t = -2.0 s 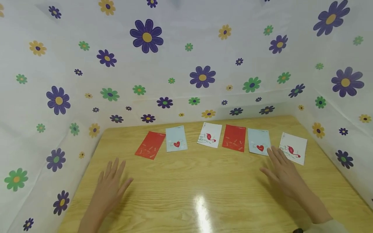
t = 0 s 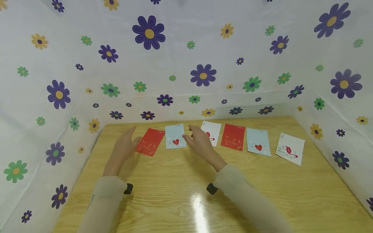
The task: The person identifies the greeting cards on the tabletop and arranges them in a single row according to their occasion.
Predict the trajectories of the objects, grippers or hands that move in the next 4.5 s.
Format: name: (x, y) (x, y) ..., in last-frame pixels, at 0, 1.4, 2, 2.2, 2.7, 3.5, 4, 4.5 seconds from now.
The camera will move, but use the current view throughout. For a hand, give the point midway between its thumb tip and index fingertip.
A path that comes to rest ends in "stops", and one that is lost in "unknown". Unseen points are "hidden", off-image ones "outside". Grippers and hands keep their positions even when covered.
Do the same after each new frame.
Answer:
red greeting card: (150, 142) (152, 142) (151, 142) (151, 143) (150, 145) (149, 152) (149, 165) (151, 175)
left hand: (141, 132) (151, 131) (152, 133) (152, 133) (152, 132) (145, 132) (144, 144) (145, 153)
right hand: (187, 130) (165, 135) (162, 137) (161, 135) (161, 133) (162, 135) (162, 147) (163, 156)

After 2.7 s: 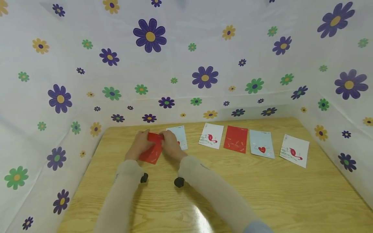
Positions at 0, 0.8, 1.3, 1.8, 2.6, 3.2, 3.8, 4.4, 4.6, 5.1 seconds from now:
red greeting card: (152, 148) (151, 155) (151, 169) (153, 179) (147, 195) (143, 200) stops
left hand: (154, 135) (147, 135) (146, 147) (147, 156) (143, 170) (138, 175) (140, 178) stops
right hand: (163, 136) (164, 138) (164, 150) (165, 159) (160, 174) (155, 178) (157, 179) stops

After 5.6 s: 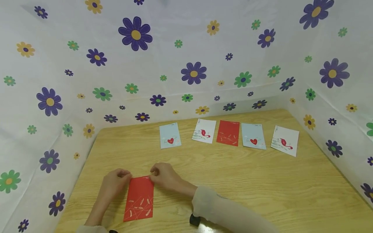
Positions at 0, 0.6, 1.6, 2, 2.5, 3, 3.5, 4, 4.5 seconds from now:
left hand: (133, 173) (147, 151) (202, 122) (214, 122) (221, 129) (221, 137) (222, 138) (222, 136) (221, 129)
right hand: (153, 173) (184, 158) (233, 128) (236, 124) (236, 123) (234, 126) (234, 125) (237, 121) (239, 121)

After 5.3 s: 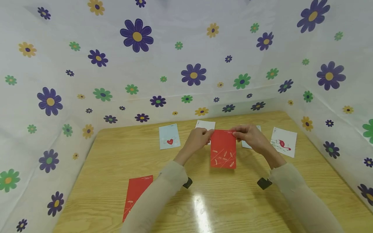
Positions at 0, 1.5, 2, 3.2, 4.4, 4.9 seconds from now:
red greeting card: (224, 149) (198, 174) (185, 180) (172, 189) (169, 190) (169, 190)
left hand: (212, 136) (189, 153) (176, 158) (162, 170) (160, 171) (159, 171)
right hand: (231, 132) (208, 155) (196, 160) (181, 169) (178, 169) (177, 169)

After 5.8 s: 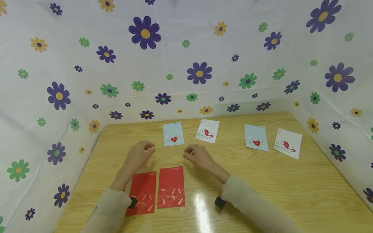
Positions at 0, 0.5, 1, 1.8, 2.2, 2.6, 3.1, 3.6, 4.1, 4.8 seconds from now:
light blue greeting card with red heart: (173, 134) (173, 134) (173, 134) (173, 134) (173, 134) (172, 134) (171, 135) (171, 134) (174, 129) (184, 139)
left hand: (156, 147) (157, 138) (158, 129) (165, 125) (167, 132) (168, 129) (167, 130) (165, 124) (166, 116) (174, 123)
right hand: (185, 153) (187, 141) (187, 129) (183, 125) (180, 126) (178, 126) (178, 126) (179, 123) (182, 114) (192, 120)

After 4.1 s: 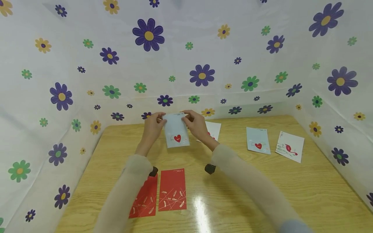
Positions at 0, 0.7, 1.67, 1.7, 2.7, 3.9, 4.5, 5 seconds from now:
light blue greeting card with red heart: (176, 131) (186, 141) (201, 160) (201, 160) (203, 177) (204, 184) stops
left hand: (168, 118) (176, 124) (190, 140) (190, 141) (194, 157) (195, 164) stops
right hand: (184, 116) (194, 122) (208, 139) (208, 140) (211, 156) (211, 164) stops

